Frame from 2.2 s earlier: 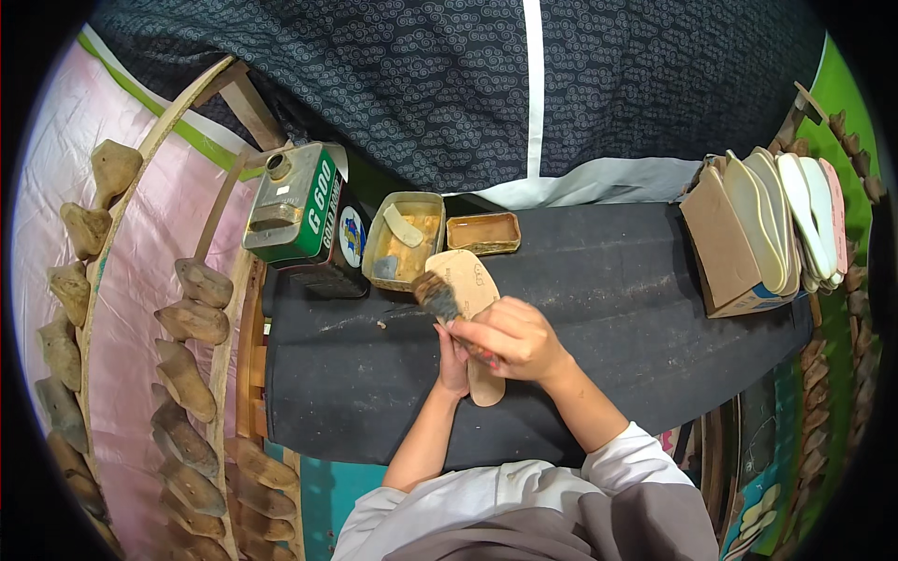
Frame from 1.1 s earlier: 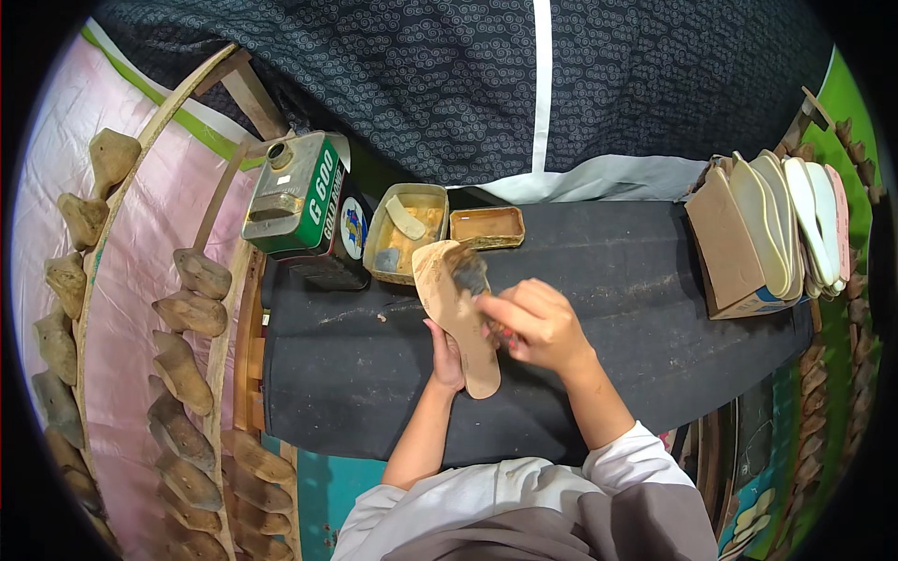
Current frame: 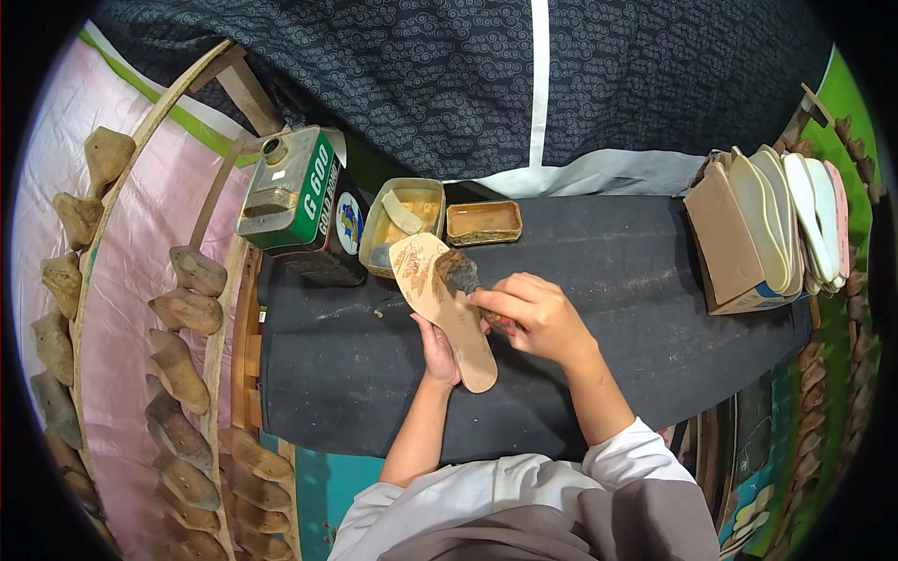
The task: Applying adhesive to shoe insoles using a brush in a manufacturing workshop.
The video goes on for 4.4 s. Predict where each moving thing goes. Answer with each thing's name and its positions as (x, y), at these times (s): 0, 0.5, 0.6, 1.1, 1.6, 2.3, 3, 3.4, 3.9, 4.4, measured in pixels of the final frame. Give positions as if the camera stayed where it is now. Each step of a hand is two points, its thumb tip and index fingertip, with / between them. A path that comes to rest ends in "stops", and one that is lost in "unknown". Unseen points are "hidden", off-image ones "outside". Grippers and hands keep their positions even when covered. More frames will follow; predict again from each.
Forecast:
tan insole: (445, 309) (435, 304) (435, 307) (441, 308) (449, 307) (465, 313) (460, 312) (451, 313) stops
glue brush: (470, 290) (467, 335) (469, 317) (472, 302) (490, 317) (497, 279) (500, 275) (465, 304) (457, 324) (469, 339)
left hand: (401, 316)/(454, 290) (393, 317)/(444, 288) (393, 317)/(444, 288) (395, 318)/(452, 292) (402, 315)/(458, 295) (420, 315)/(486, 314) (415, 314)/(480, 308) (408, 311)/(454, 293) (412, 310)/(452, 291) (409, 312)/(459, 295)
right hand: (496, 325)/(479, 307) (493, 346)/(473, 332) (494, 338)/(475, 324) (499, 323)/(478, 307) (511, 332)/(493, 316) (522, 311)/(509, 290) (527, 309)/(510, 288) (493, 339)/(478, 322) (485, 352)/(468, 339) (496, 352)/(476, 340)

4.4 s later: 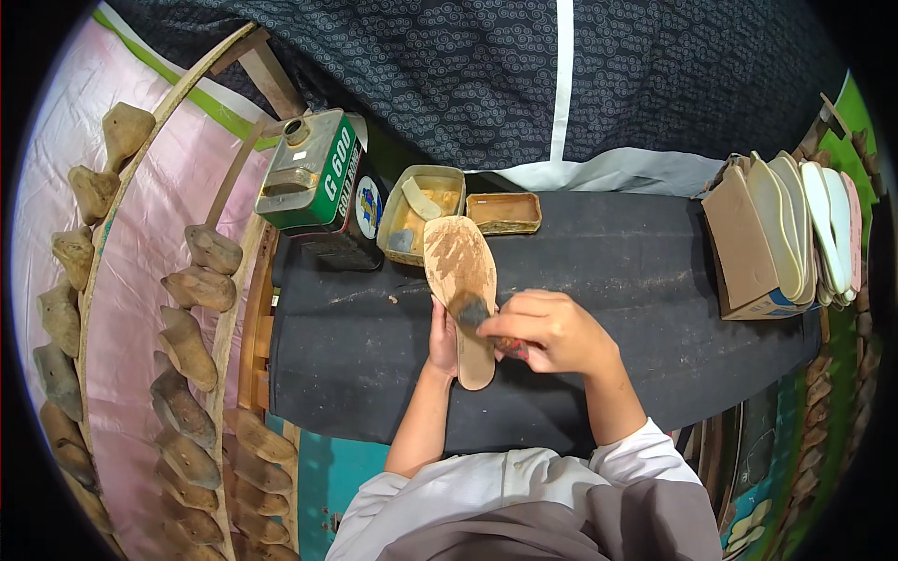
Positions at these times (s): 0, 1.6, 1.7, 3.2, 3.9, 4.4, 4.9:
tan insole: (466, 295) (409, 260) (408, 260) (465, 270) (492, 289) (487, 290) (501, 295)
glue brush: (484, 325) (501, 380) (501, 380) (531, 355) (562, 279) (552, 314) (549, 276)
left hand: (424, 298)/(475, 283) (370, 274)/(423, 239) (368, 274)/(421, 240) (421, 280)/(483, 260) (446, 291)/(512, 280) (440, 293)/(502, 280) (466, 304)/(520, 285)
right hand: (511, 340)/(492, 326) (522, 387)/(504, 379) (525, 392)/(506, 386) (554, 366)/(537, 359) (567, 318)/(571, 289) (562, 336)/(562, 310) (539, 326)/(547, 294)

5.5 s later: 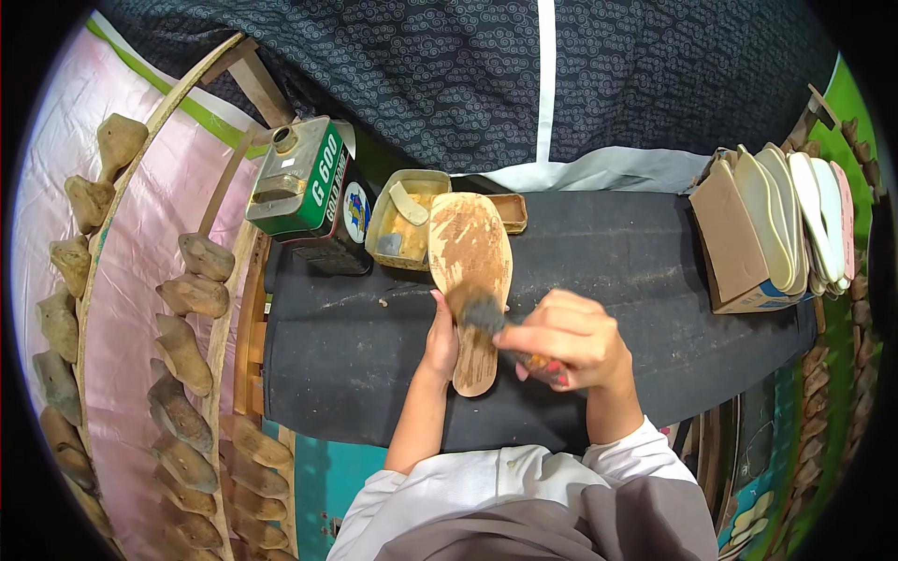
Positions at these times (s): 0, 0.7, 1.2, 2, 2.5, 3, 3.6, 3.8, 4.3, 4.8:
tan insole: (473, 285) (386, 271) (405, 291) (407, 320) (427, 424) outside outside outside outside outside
glue brush: (501, 330) (519, 354) (508, 219) (495, 215) stops
left hand: (426, 292)/(481, 283) (344, 291)/(402, 252) (369, 305)/(427, 278) (397, 335)/(411, 298) (443, 428)/(412, 397) outside/(458, 559) outside outside outside outside
right hand: (510, 375)/(503, 349) (546, 354)/(521, 354) (521, 226)/(509, 213) (516, 264)/(535, 215) (497, 430)/(485, 373) (491, 544)/(459, 528) outside outside outside/(435, 560) (454, 552)/(433, 551)

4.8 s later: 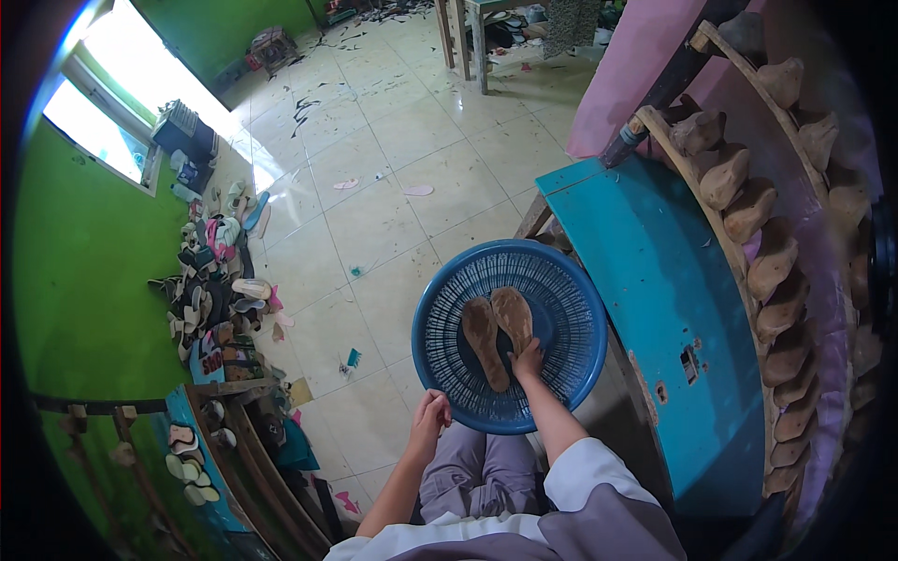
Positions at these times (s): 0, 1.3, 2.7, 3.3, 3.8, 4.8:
tan insole: (515, 324) (564, 436) hidden hidden hidden hidden
left hand: (440, 398)/(445, 402) (574, 471)/(556, 480) unknown
right hand: (509, 355)/(532, 340) (586, 509)/(589, 515) unknown

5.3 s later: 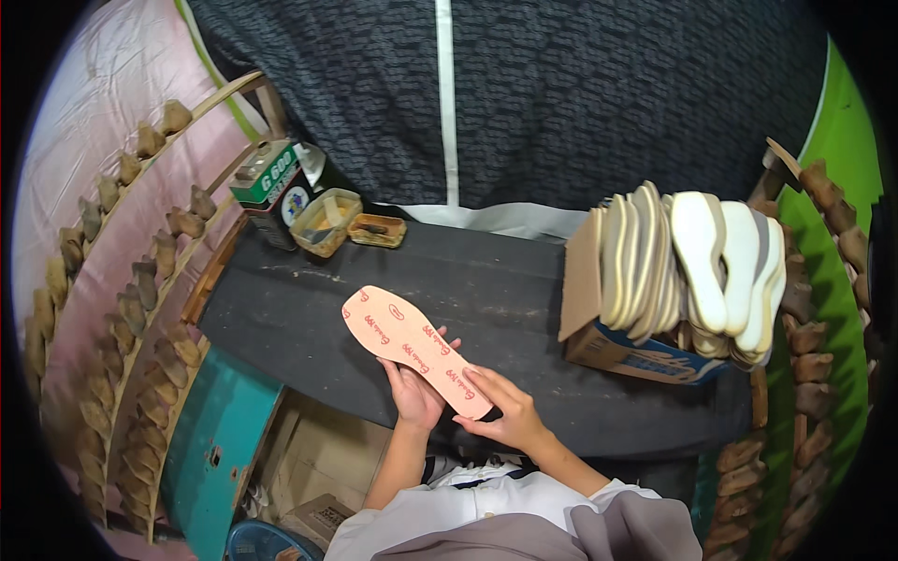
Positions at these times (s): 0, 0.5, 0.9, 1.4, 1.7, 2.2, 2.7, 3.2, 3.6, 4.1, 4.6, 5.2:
glue brush: (379, 230) (379, 230) (379, 230) (377, 229) (378, 226) (388, 224) (315, 271) (308, 280) (316, 277) (308, 282) (326, 273) (367, 265)
pink insole with red lettering: (415, 349) (346, 326) (333, 312) (336, 315) (337, 313) (339, 315) (332, 314) (341, 316) (334, 313) (335, 314) (345, 307) (366, 304)
left hand: (376, 356)/(423, 325) (309, 326)/(356, 310) (302, 301)/(349, 304) (306, 303)/(353, 308) (307, 302)/(353, 306) (309, 304)/(356, 308) (305, 304)/(339, 292) (310, 307)/(345, 300) (304, 303)/(340, 293) (306, 304)/(342, 297) (311, 298)/(350, 290) (333, 294)/(374, 287)
right hand: (460, 422)/(469, 375) (375, 401)/(378, 359) (374, 293)/(379, 269) (372, 230)/(374, 223) (379, 230)/(372, 223) (389, 234)/(384, 223) (311, 284)/(308, 269) (309, 296)/(301, 280) (315, 293)/(308, 275) (311, 300)/(302, 283) (324, 291)/(319, 275) (355, 292)/(351, 279)

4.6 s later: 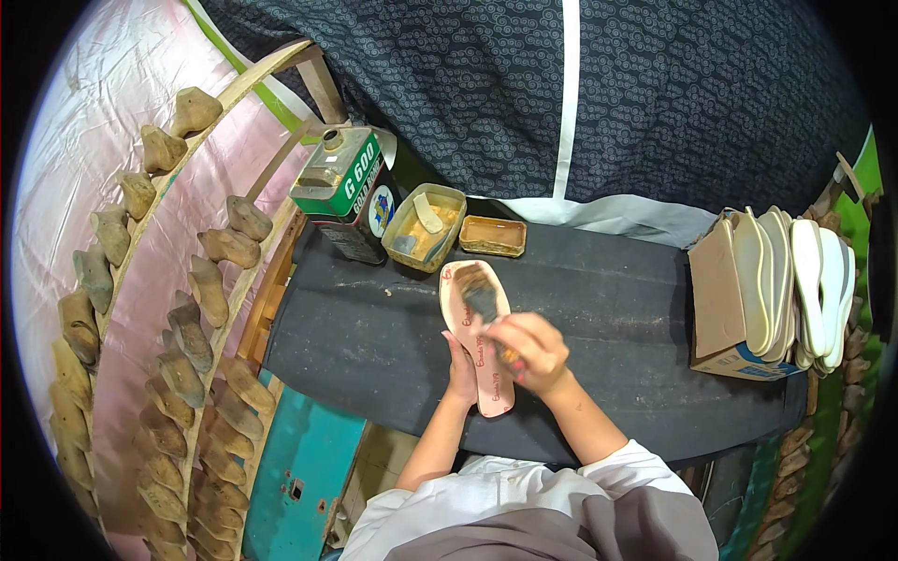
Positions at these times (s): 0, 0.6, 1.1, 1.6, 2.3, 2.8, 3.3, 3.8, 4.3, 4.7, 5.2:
glue brush: (491, 320) (549, 309) (508, 350) (523, 320) (517, 329) (548, 295) (537, 311) (515, 336) (541, 308) (519, 327) (527, 327)
pink insole with red lettering: (480, 337) (508, 333) (507, 327) (510, 331) (509, 332) (512, 334) (502, 330) (497, 329) (501, 331) stops
left hand: (439, 333)/(477, 314) (471, 328)/(510, 310) (474, 332)/(512, 318) (479, 327)/(512, 319) (475, 328)/(513, 317) (476, 326)/(511, 309) (468, 323)/(502, 304) (459, 325)/(498, 312) (465, 323)/(502, 307) (463, 325)/(499, 310) (469, 325)/(505, 316)
right hand: (491, 344)/(492, 329) (531, 340)/(534, 329) (520, 365)/(517, 352) (524, 351)/(519, 333) (517, 353)/(516, 339) (537, 317)/(542, 302) (527, 334)/(531, 317) (523, 358)/(516, 341) (538, 333)/(541, 312) (521, 354)/(519, 339) (526, 350)/(521, 337)

